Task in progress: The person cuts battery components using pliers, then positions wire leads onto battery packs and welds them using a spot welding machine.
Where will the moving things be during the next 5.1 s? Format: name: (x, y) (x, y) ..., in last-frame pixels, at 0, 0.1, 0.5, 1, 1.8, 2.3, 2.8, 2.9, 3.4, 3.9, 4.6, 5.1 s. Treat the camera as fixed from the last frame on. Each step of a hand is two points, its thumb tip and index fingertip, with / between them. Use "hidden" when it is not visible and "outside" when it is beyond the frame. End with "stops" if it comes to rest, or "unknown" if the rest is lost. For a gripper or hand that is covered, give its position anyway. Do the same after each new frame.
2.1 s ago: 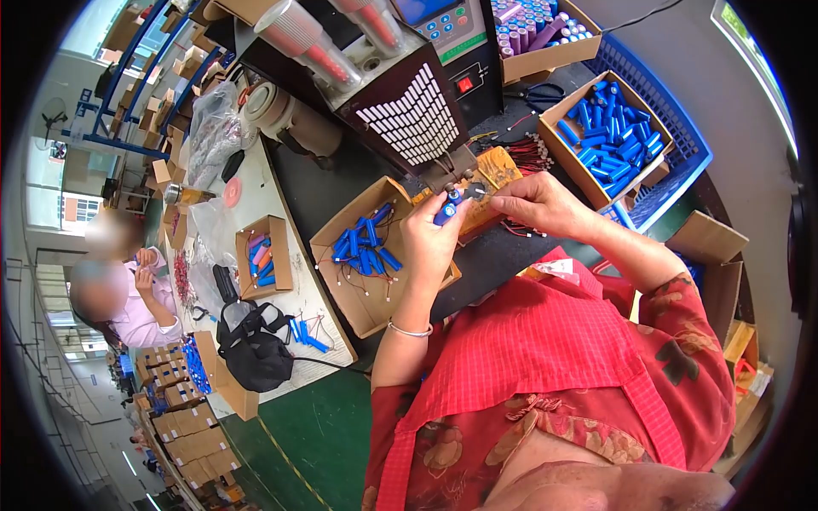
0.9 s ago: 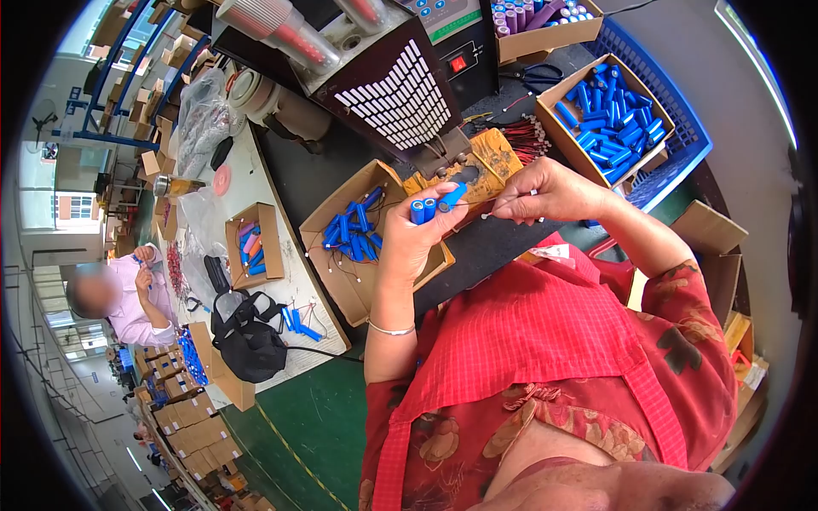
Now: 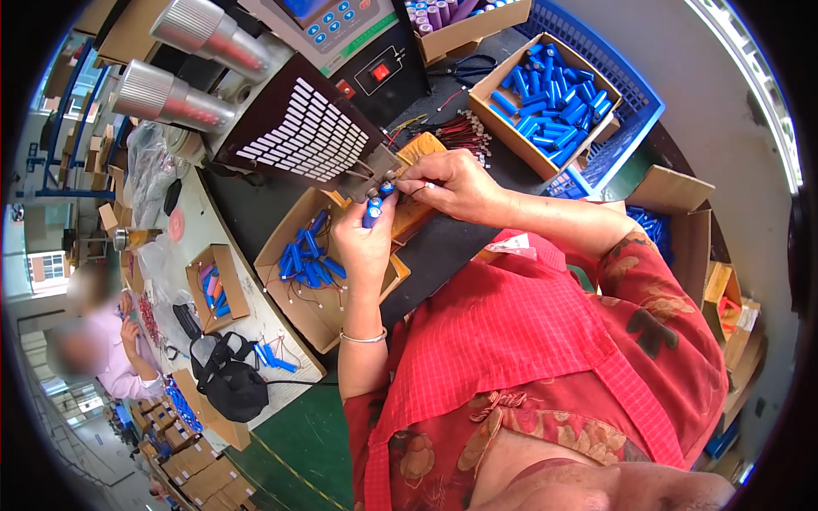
blue battery cell: (374, 204) (372, 205) (296, 259) (329, 236) (370, 205) (361, 214) (366, 211) (362, 216) (375, 206) (387, 196) (388, 190) (388, 189)
blue battery cell: (369, 217) (368, 218) (291, 270) (319, 257) (373, 225) (363, 235) (369, 231) (366, 233) (371, 228) (379, 214) stops
red and black wire lead: hidden hidden hidden (440, 122) (440, 185) (421, 190) (421, 189) (420, 190) (418, 193) (411, 179) stops
left hand: (394, 194)/(385, 191) (388, 201)/(380, 200) (304, 254)/(293, 243) (339, 236)/(332, 218) (377, 209)/(360, 192) (372, 217)/(353, 196) (379, 218)/(357, 199) (372, 220)/(349, 203) (388, 209)/(371, 194) (394, 199)/(383, 190) (396, 194)/(379, 183) (396, 193)/(386, 187)
right hand: (410, 190)/(407, 183) (414, 190)/(407, 178) (438, 111)/(440, 111) (436, 111)/(439, 116) (443, 185)/(445, 189) (426, 191)/(432, 193) (425, 189)/(431, 191) (421, 189)/(428, 191) (424, 192)/(428, 192) (416, 181)/(420, 183) stops

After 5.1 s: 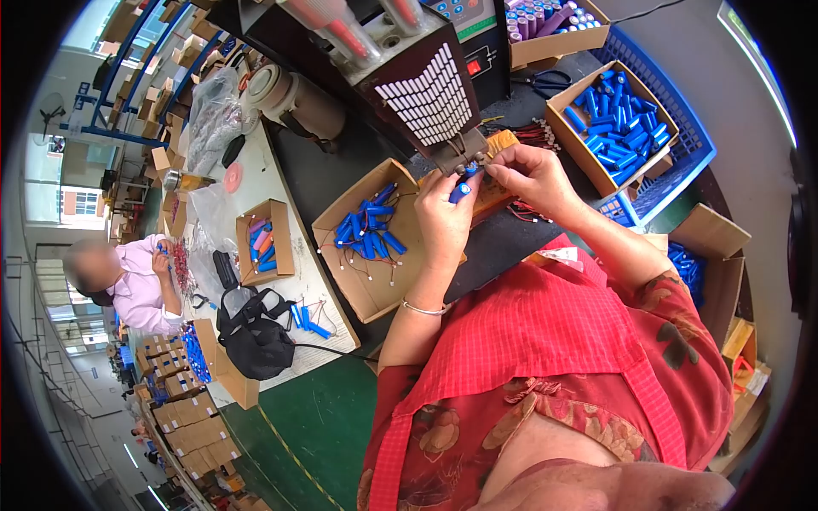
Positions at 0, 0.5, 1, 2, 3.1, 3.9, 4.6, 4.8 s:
blue battery cell: (469, 171) (451, 192) (467, 174) hidden hidden hidden hidden hidden
blue battery cell: (459, 193) (429, 214) (452, 189) (334, 237) (461, 198) (459, 212) (468, 209) (470, 208)
red and black wire lead: (489, 165) (499, 193) (484, 171) hidden hidden hidden hidden hidden
red and black wire lead: hidden hidden hidden hidden (538, 141) (509, 217) (499, 221) (500, 216)
left hand: (476, 177)/(468, 169) (457, 218)/(451, 206) (468, 180)/(462, 179) (342, 225)/(327, 214) (478, 206)/(470, 184) (473, 218)/(463, 193) (479, 216)/(476, 199) (484, 215)/(478, 197)
right hand: (493, 170)/(496, 171) (503, 198)/(504, 200) (487, 179)/(488, 181) (559, 151)/(558, 151) (553, 142)/(544, 130) (518, 221)/(523, 222) (494, 227)/(493, 219) (494, 222)/(492, 220)

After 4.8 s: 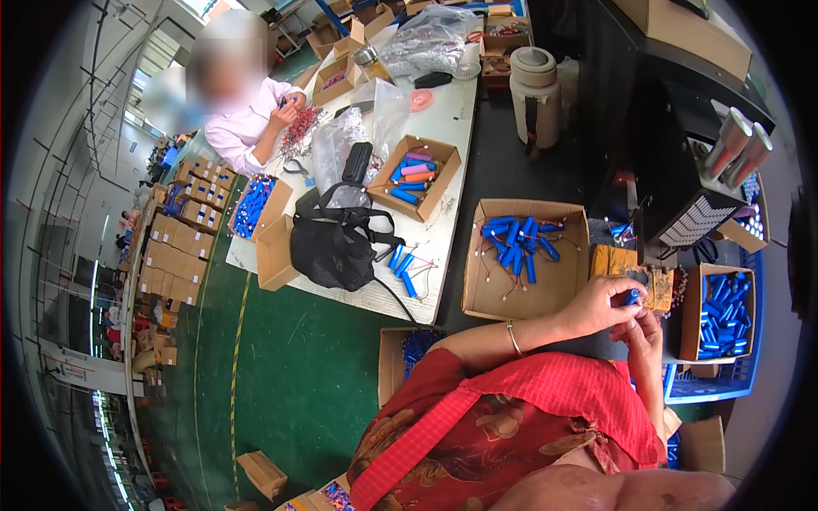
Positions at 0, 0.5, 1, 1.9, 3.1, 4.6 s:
blue battery cell: (630, 298) (629, 290) (639, 273) (642, 271) (641, 272) hidden
red and black wire lead: (634, 318) (649, 304) (657, 284) (658, 283) (657, 292) hidden
left hand: (635, 310)/(640, 295) (633, 302)/(641, 283) (639, 281)/(639, 270) (643, 281)/(644, 272) (638, 278)/(642, 266) (629, 342)/(635, 338)
right hand: (629, 319)/(625, 316) (654, 305)/(649, 311) (659, 292)/(653, 301) (662, 287)/(657, 298) (653, 292)/(658, 279) (707, 332)/(710, 321)

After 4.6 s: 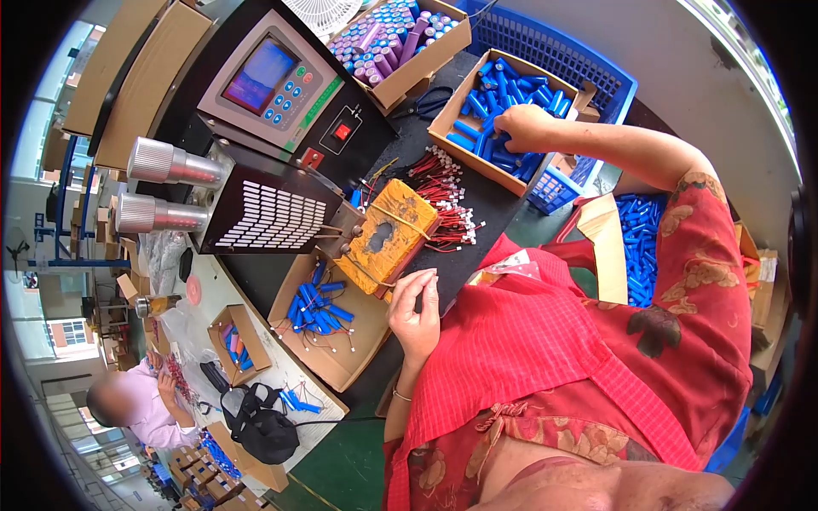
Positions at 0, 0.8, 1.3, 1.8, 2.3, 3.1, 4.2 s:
bunch of blue battery cells: hidden (488, 229) (475, 224) (487, 249) (486, 274) (477, 290) (461, 285)
left hand: (432, 282)/(430, 274) (503, 227)/(498, 210) (486, 215)/(484, 200) (482, 241)/(483, 224) (505, 278)/(493, 253) (473, 278)/(474, 262) (456, 277)/(461, 262)
right hand: (513, 145)/(505, 134) (483, 144)/(480, 140) (505, 179)/(486, 167) (499, 251)/(479, 226) (499, 260)/(468, 253) (501, 304)/(491, 292) (482, 287)/(464, 287)

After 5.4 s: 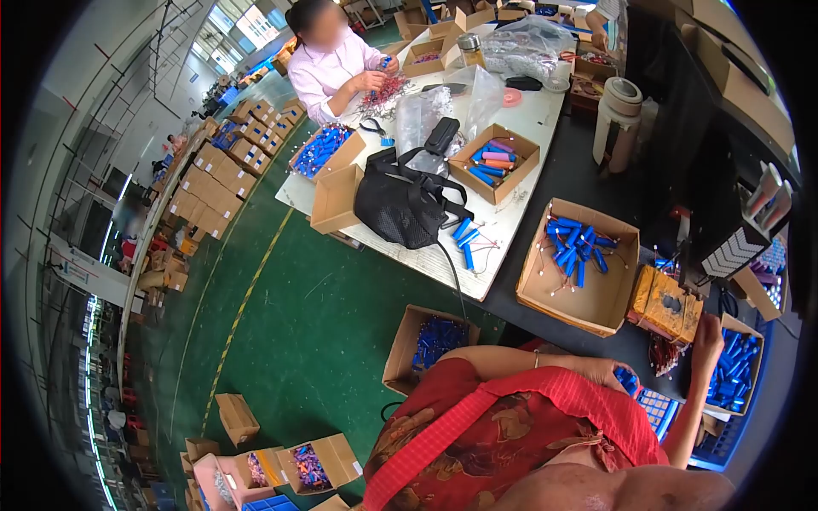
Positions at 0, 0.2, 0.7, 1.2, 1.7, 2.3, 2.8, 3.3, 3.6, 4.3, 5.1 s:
bunch of blue battery cells: (626, 379) (623, 376) (625, 381) (627, 382) (626, 380) (629, 386) (660, 336) (656, 338) (654, 308) (666, 297) (667, 297)
red and black wire lead: hidden hidden hidden hidden hidden hidden (698, 345) (667, 346) (669, 332) (682, 315) (684, 315)
left hand: (624, 400)/(635, 388) (623, 396)/(632, 388) (620, 399)/(632, 389) (626, 399)/(630, 390) (628, 395)/(631, 392) (631, 400)/(637, 394) (666, 342)/(674, 326) (661, 351)/(665, 342) (663, 320)/(665, 306) (672, 306)/(674, 291) (672, 306)/(675, 291)
right hand: (704, 322)/(705, 319) (714, 313)/(713, 308) (698, 319)/(697, 309) (700, 322)/(697, 311) (698, 330)/(696, 317) (724, 316)/(723, 309) (703, 354)/(703, 344) (665, 352)/(654, 350) (675, 341)/(670, 344) (683, 320)/(680, 323) (683, 321)/(681, 323)

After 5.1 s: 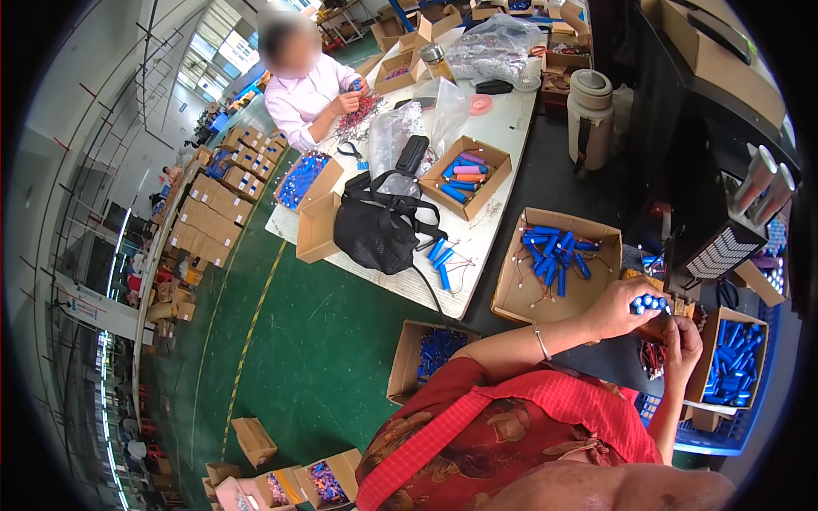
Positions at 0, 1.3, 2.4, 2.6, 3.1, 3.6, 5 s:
bunch of blue battery cells: (649, 304) (655, 302) (639, 321) (639, 318) (633, 295) (638, 290) (652, 304)
red and black wire lead: (672, 318) (675, 305) (655, 344) (655, 344) (649, 341) (644, 341) (676, 314)
left hand: (655, 313)/(658, 297) (663, 308)/(666, 296) (650, 317)/(650, 310) (649, 312)/(648, 304) (645, 290)/(643, 280) (651, 294)/(646, 279) (662, 309)/(664, 294)
right hand: (672, 324)/(670, 327) (674, 311)/(668, 316) (656, 358)/(659, 353) (653, 359)/(660, 352) (653, 360)/(659, 340) (649, 359)/(651, 352) (673, 328)/(679, 317)

